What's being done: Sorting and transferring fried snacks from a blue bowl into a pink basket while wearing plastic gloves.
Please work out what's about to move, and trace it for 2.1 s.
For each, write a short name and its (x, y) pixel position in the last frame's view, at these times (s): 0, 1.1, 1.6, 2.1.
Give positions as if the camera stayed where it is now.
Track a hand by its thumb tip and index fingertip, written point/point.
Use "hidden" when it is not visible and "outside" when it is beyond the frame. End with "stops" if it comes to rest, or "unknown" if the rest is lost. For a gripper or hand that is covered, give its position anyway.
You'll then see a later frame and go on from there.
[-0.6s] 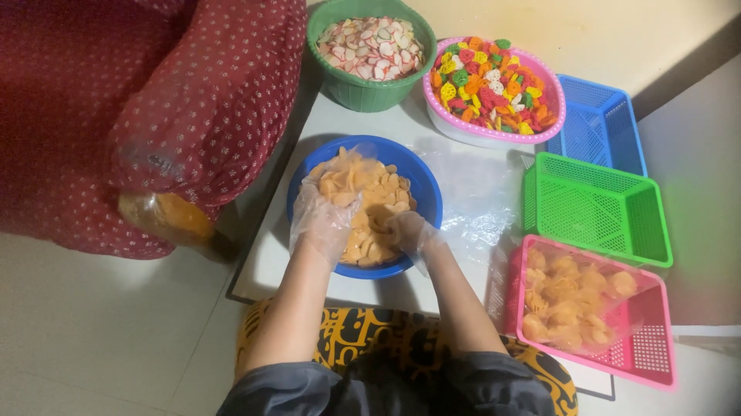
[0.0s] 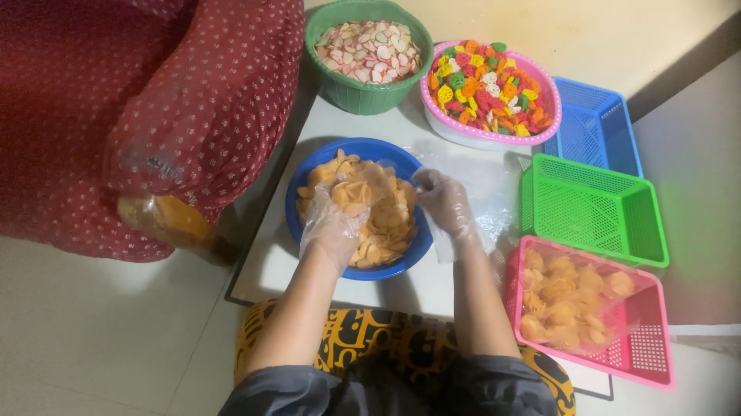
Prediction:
clear plastic bag of tan crackers: (360, 190) (343, 182) (349, 184) (366, 198)
left hand: (374, 208)/(344, 181) (369, 200)/(328, 189) (372, 204)/(333, 189) (372, 188)/(345, 186)
right hand: (413, 196)/(411, 181) (365, 243)/(373, 235) (357, 248)/(365, 248) (418, 184)/(418, 178)

